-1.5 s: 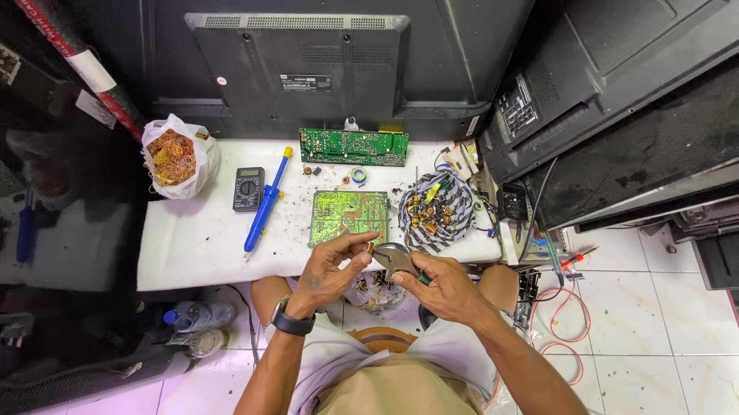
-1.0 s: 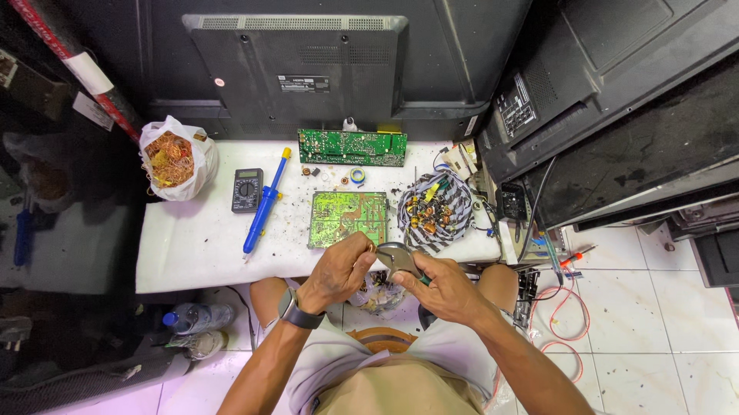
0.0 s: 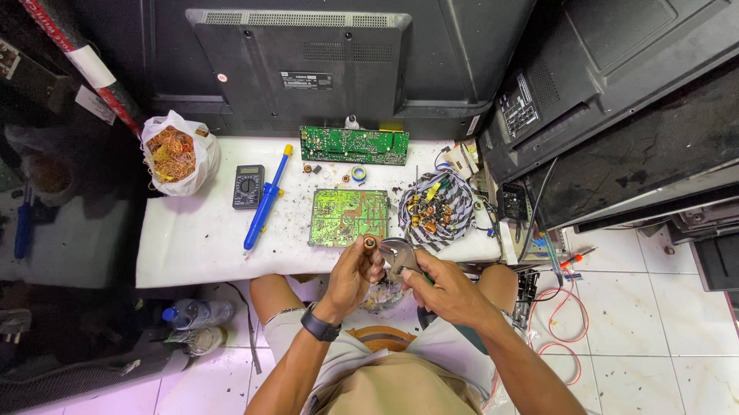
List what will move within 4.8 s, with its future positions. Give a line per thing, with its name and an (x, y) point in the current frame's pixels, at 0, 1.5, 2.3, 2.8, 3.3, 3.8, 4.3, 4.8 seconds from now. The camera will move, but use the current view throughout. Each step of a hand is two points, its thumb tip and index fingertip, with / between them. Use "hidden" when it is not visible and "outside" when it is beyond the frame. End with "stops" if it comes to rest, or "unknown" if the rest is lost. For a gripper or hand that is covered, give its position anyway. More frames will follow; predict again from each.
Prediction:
green-handled adjustable wrench: (425, 281) (439, 215) stops
small copper wire coil: (369, 243) (370, 251) (368, 254) (367, 256) (361, 260) (355, 249) (356, 246) (354, 242)
yellow and black screwdriver: hidden hidden hidden hidden hidden (429, 225) (428, 256) (404, 288)
left hand: (360, 238)/(383, 246) (364, 252)/(377, 240) (361, 259)/(373, 239) (368, 260)/(375, 252) (366, 264)/(364, 251) (346, 252)/(362, 238) (360, 253)/(354, 239) (362, 251)/(349, 235)
right hand: (403, 273)/(408, 285) (413, 220)/(411, 211) (407, 228)/(407, 211) (408, 225)/(410, 217) (407, 225)/(412, 219) (433, 222)/(423, 211) (427, 282)/(428, 246) (429, 319)/(413, 288)

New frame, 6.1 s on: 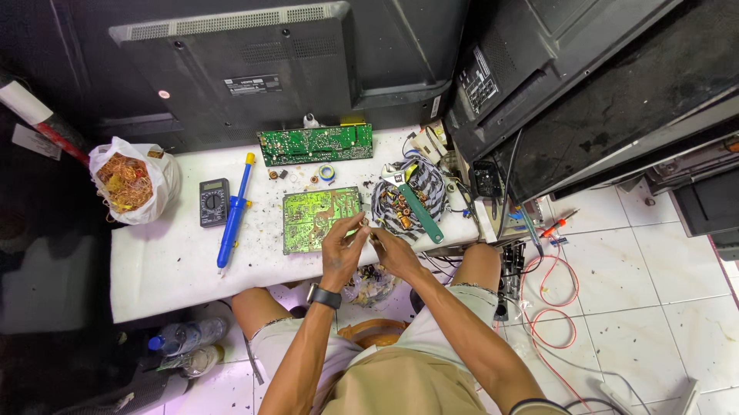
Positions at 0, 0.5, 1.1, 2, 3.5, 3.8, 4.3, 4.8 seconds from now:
green-handled adjustable wrench: (415, 205) (415, 205) (414, 202) (419, 224) (410, 238) (419, 234) (413, 230) (417, 221)
small copper wire coil: (366, 222) (377, 215) (381, 217) (381, 211) (371, 210) (376, 211) stops
left hand: (368, 230)/(362, 213) (380, 223)/(377, 207) (381, 224)/(377, 211) (382, 216)/(376, 204) (356, 211)/(380, 208) (364, 212)/(386, 214) (362, 213)/(383, 216) (386, 215)/(378, 230)
right hand: (373, 242)/(365, 233) (378, 240)/(376, 238) (399, 222)/(393, 207) (428, 238)/(424, 224) (423, 256)/(418, 239) (431, 255)/(425, 237) (425, 247)/(419, 232) (425, 249)/(424, 225)

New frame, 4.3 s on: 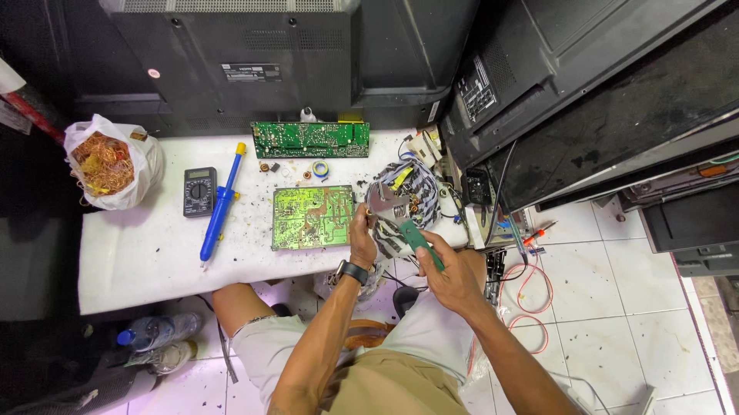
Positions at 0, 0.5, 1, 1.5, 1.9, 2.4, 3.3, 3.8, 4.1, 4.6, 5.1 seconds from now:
green-handled adjustable wrench: (411, 233) (418, 225) (418, 220) (434, 221) (415, 219) (402, 231) (395, 199) (389, 206) (378, 213) stops
small copper wire coil: (369, 217) (370, 217) (374, 214) (379, 215) (375, 212) (374, 223) (374, 240) (344, 225) (346, 222) (330, 235) (352, 243)
yellow and black screwdriver: hidden hidden hidden hidden hidden hidden hidden (374, 259) (371, 261) (413, 215) (401, 209)
left hand: (358, 213)/(379, 217) (380, 216)/(371, 231) (383, 218)/(378, 227) (386, 217)/(378, 230) (384, 213)/(377, 230) (379, 219)/(374, 230) (371, 240)/(383, 253) (338, 227)/(356, 222) (348, 222)/(356, 206) (325, 233)/(328, 213) (355, 251)/(351, 229)
right hand: (422, 251)/(415, 236) (424, 254)/(423, 229) (425, 245)/(425, 220) (433, 246)/(434, 224) (421, 244)/(423, 220) (408, 250)/(407, 225) (391, 214)/(401, 196) (381, 221)/(382, 210) (378, 273)/(365, 272) (412, 227)/(415, 219) (373, 239)/(373, 222)

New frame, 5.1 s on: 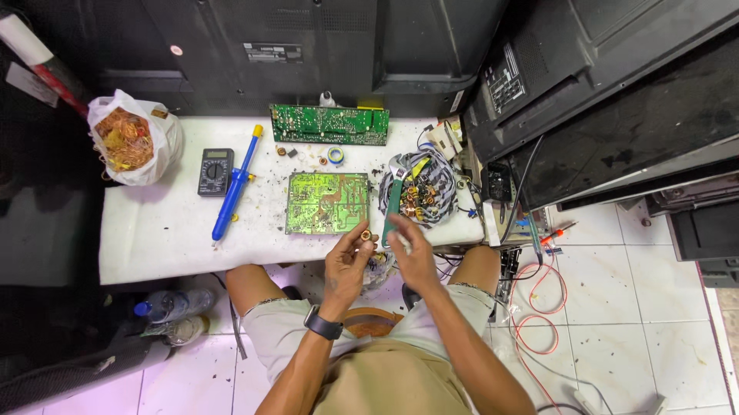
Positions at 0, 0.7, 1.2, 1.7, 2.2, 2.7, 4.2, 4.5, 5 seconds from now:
small copper wire coil: (366, 235) (375, 260) (376, 258) (379, 257) (385, 267) (388, 273) (383, 263) stops
left hand: (370, 243)/(366, 221) (371, 261)/(374, 238) (373, 266)/(370, 245) (371, 263)/(377, 245) (384, 272)/(383, 254) (385, 276)/(386, 259) (382, 270)/(382, 256) (376, 264)/(384, 245) (385, 267)/(383, 249)
right hand: (387, 232)/(389, 215) (382, 263)/(376, 247) (385, 270)/(386, 253) (386, 271)/(387, 265) (390, 270)/(385, 273) (391, 273)/(384, 278) (390, 265)/(394, 264) (393, 264)/(390, 269) (397, 264)/(393, 256)

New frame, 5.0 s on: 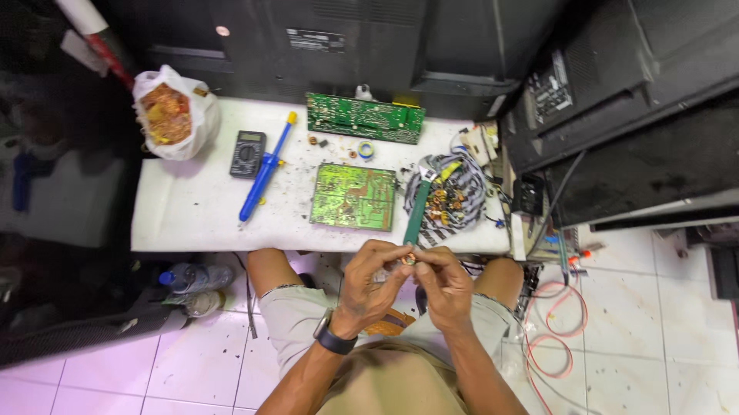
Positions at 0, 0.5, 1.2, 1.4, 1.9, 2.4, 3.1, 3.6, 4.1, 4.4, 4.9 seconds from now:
small copper wire coil: (409, 259) (400, 254) (401, 259) (403, 258) (405, 264) (406, 263) (407, 263) (372, 243) (393, 254) (398, 260) (403, 260)
left hand: (411, 267)/(411, 248) (399, 259)/(400, 240) (399, 265)/(400, 248) (405, 266)/(403, 246) (407, 271)/(407, 253) (408, 270)/(407, 251) (405, 268)/(408, 249) (371, 247)/(375, 228) (391, 260)/(394, 239) (398, 266)/(401, 246) (401, 266)/(404, 245)
right hand: (422, 264)/(418, 255) (415, 267)/(412, 266) (436, 261)/(432, 261) (424, 263)/(429, 254) (417, 262)/(414, 256) (410, 269)/(406, 270) (418, 262)/(413, 256) (433, 279)/(433, 300) (406, 269)/(410, 257) (405, 267)/(403, 263) (410, 265)/(405, 262)

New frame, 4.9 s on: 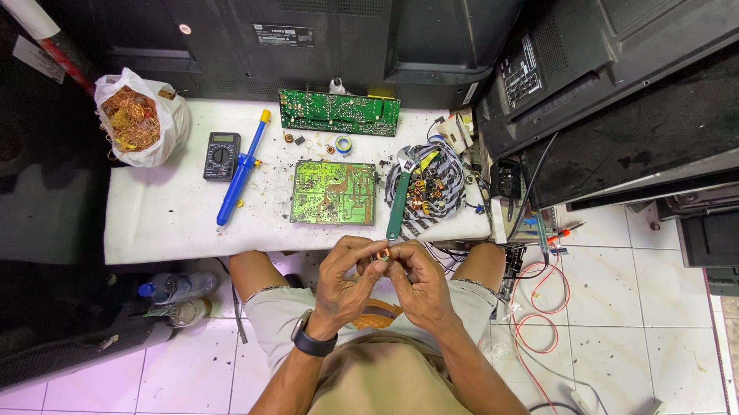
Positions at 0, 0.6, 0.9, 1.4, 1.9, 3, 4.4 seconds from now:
small copper wire coil: (383, 255) (384, 255) (371, 249) (380, 256) (379, 253) (369, 246) (373, 249)
left hand: (382, 261)/(383, 240) (381, 262)/(384, 241) (368, 256)/(373, 237) (379, 263)/(381, 242) (378, 259)/(380, 238) (367, 253)/(370, 231) (371, 255)/(375, 234)
right hand: (392, 260)/(386, 257) (399, 260)/(395, 257) (425, 279)/(434, 288) (388, 262)/(384, 257) (393, 256)/(386, 246) (384, 260)/(387, 235) (387, 263)/(388, 263)

